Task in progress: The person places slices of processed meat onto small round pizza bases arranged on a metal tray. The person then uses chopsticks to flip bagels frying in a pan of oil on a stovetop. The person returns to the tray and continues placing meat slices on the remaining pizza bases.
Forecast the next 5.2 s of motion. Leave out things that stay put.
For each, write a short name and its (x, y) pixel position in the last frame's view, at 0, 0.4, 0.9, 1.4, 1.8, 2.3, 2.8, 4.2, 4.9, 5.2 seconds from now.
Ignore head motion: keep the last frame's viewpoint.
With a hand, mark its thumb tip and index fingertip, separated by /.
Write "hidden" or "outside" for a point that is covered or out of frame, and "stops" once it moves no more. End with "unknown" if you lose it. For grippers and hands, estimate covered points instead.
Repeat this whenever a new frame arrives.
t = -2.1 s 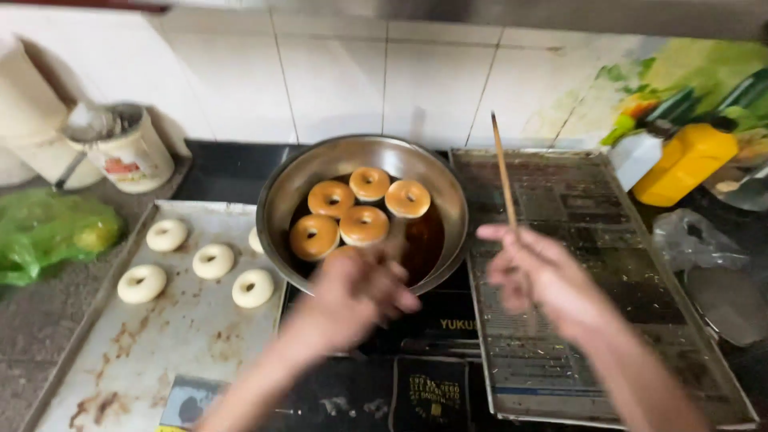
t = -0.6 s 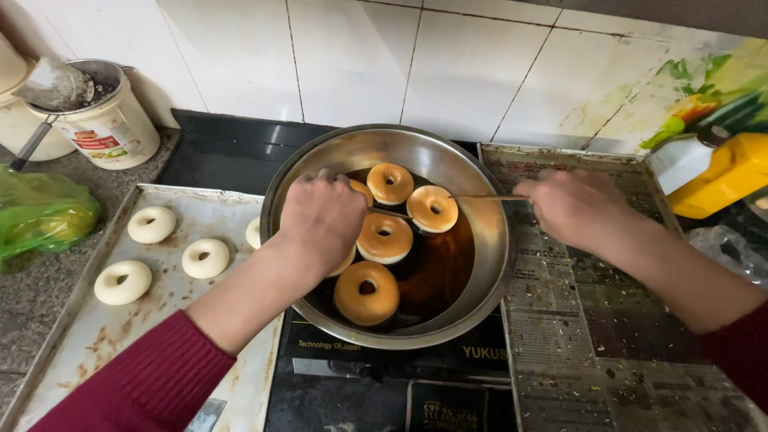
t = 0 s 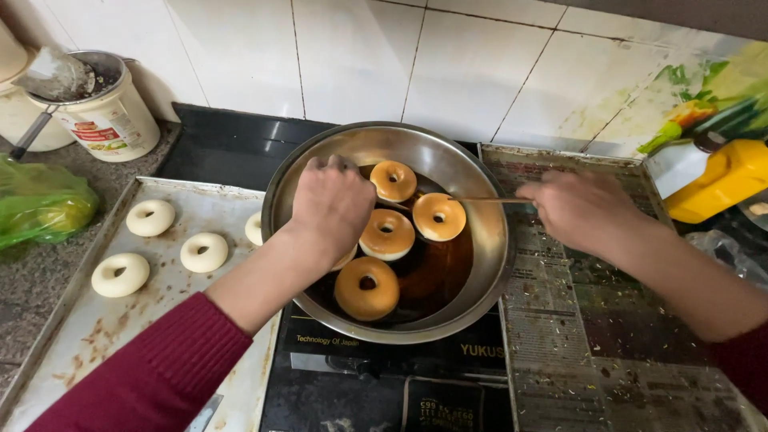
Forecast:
wooden chopstick: (494, 200) (499, 204) (497, 201) (491, 199) (483, 203) (444, 233) (454, 221) (429, 164) (452, 131) (469, 150)
wooden chopstick: (390, 203) (398, 213) (395, 204) (394, 207) (371, 197) (353, 230) (334, 209) (353, 171) (345, 177) (340, 180)
left hand: (345, 198)/(344, 204) (360, 204)/(357, 216) (355, 195)/(362, 198) (354, 203)/(361, 195) (325, 195)/(327, 195) (302, 230)/(314, 240) (279, 218)/(291, 224) (336, 196)/(340, 201) (286, 178)/(296, 177) (284, 185)/(293, 159)
right hand: (551, 202)/(522, 201) (552, 206)/(526, 203) (549, 203)/(525, 204) (539, 200)/(518, 198) (540, 209)/(519, 210) (499, 232)/(474, 232) (505, 221)/(484, 215) (468, 163)/(454, 158) (508, 156)/(491, 146) (533, 164)/(519, 152)

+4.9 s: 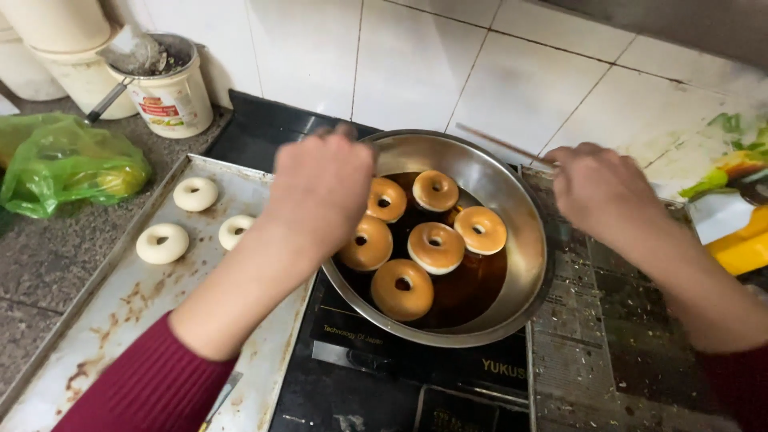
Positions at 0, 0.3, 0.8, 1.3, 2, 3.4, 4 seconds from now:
wooden chopstick: (510, 146) (526, 166) (554, 203) (665, 401) outside hidden hidden
wooden chopstick: (399, 177) (397, 179) (393, 182) (621, 431) outside hidden hidden
left hand: (350, 169)/(357, 169) (354, 174)/(368, 151) (344, 232)/(355, 224) outside outside unknown
right hand: (565, 177)/(546, 166) (593, 187)/(577, 174) (615, 251)/(581, 225) outside outside outside outside

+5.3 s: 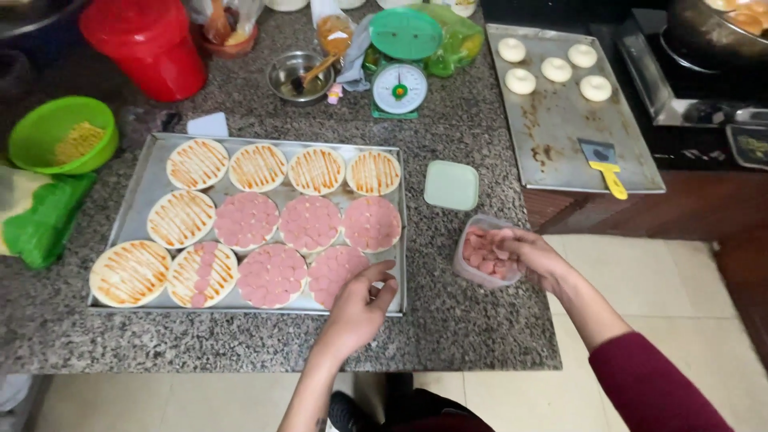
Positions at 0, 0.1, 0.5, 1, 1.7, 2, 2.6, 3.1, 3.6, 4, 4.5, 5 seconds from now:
handful of pink meat slices: (503, 244) (505, 241) (454, 232) (296, 261) (204, 264) (198, 249) (213, 248) (211, 248) (194, 250) (179, 251) (178, 257) (211, 263)
left hand: (396, 284)/(395, 267) (399, 280)/(399, 262) (414, 251)/(413, 238) (278, 254)/(278, 248) (152, 265)/(157, 268) (148, 250)/(153, 261) (173, 252)/(172, 261) (174, 251)/(171, 257) (180, 250)/(176, 243) (160, 253)/(152, 250) (137, 263)/(138, 273) (164, 258)/(164, 267)
right hand: (491, 244)/(485, 238) (491, 242)/(489, 236) (454, 220)/(446, 228) (285, 246)/(288, 253) (192, 247)/(195, 262) (187, 233)/(190, 248) (207, 234)/(206, 244) (205, 230)/(208, 245) (211, 240)/(215, 245) (176, 232)/(173, 244) (167, 240)/(168, 248) (208, 249)/(206, 264)

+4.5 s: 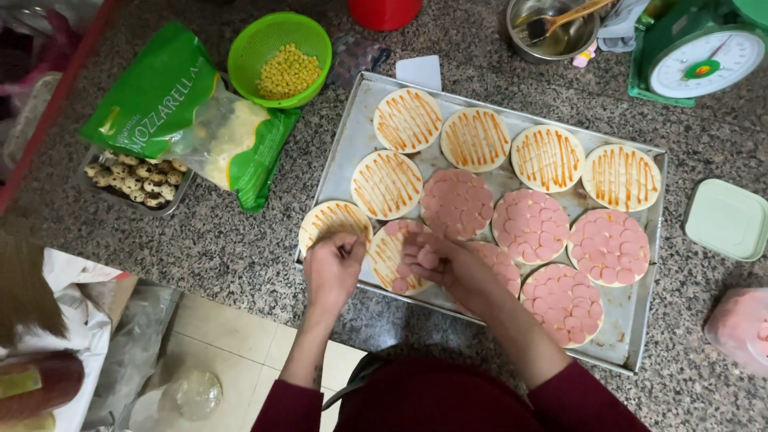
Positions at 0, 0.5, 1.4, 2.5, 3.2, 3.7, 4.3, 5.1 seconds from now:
handful of pink meat slices: (425, 256) (433, 255) (421, 249) (426, 247) (423, 247) (409, 247) stops
left hand: (365, 240)/(363, 251) (382, 236)/(377, 242) (401, 239)/(402, 239) (378, 238)/(372, 245) (379, 234)/(373, 239) (402, 248)/(399, 245) (376, 250)/(376, 253) (392, 251)/(390, 248)
right hand: (421, 236)/(409, 238) (436, 242)/(422, 252) (422, 235)/(421, 249) (424, 240)/(427, 249) (422, 241)/(421, 249) (410, 234)/(407, 251) (411, 240)/(403, 253) (411, 241)/(402, 250)

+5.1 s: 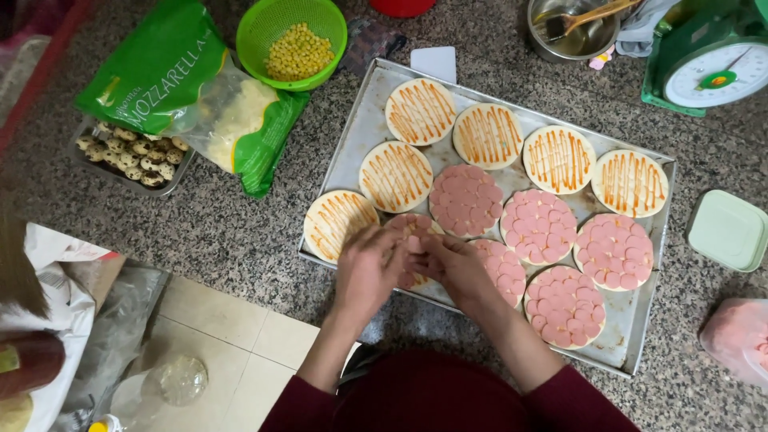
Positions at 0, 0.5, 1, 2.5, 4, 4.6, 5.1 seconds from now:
handful of pink meat slices: (416, 245) (418, 253) (414, 255) (418, 254) (418, 262) (437, 269) (438, 268)
left hand: (407, 244)/(404, 242) (414, 256)/(412, 253) (409, 259)/(407, 259) (380, 252)/(374, 261) (395, 262)/(387, 270) (378, 264)/(378, 269) (395, 278)/(384, 288)
right hand: (424, 235)/(413, 244) (418, 238)/(417, 253) (415, 242)/(423, 254) (423, 244)/(417, 257) (421, 257)/(412, 251) (437, 250)/(427, 253) (438, 260)/(428, 249)

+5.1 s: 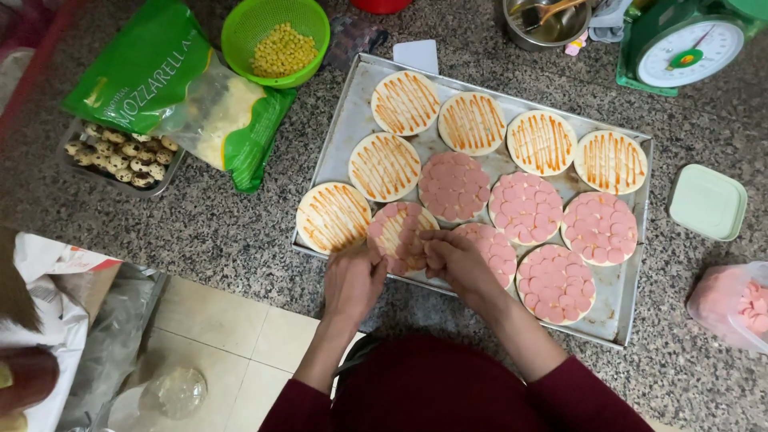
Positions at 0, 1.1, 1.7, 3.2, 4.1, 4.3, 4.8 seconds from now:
left hand: (388, 264)/(378, 274) (392, 264)/(383, 259) (388, 262)/(380, 255) (384, 260)/(377, 271) (382, 257)/(376, 263) (359, 252)/(357, 258) (383, 272)/(381, 258)
right hand: (429, 243)/(418, 234) (432, 240)/(420, 241) (419, 252)/(412, 252) (408, 257)/(407, 249) (402, 273)/(388, 268) (399, 273)/(388, 273) (398, 274)/(391, 277)

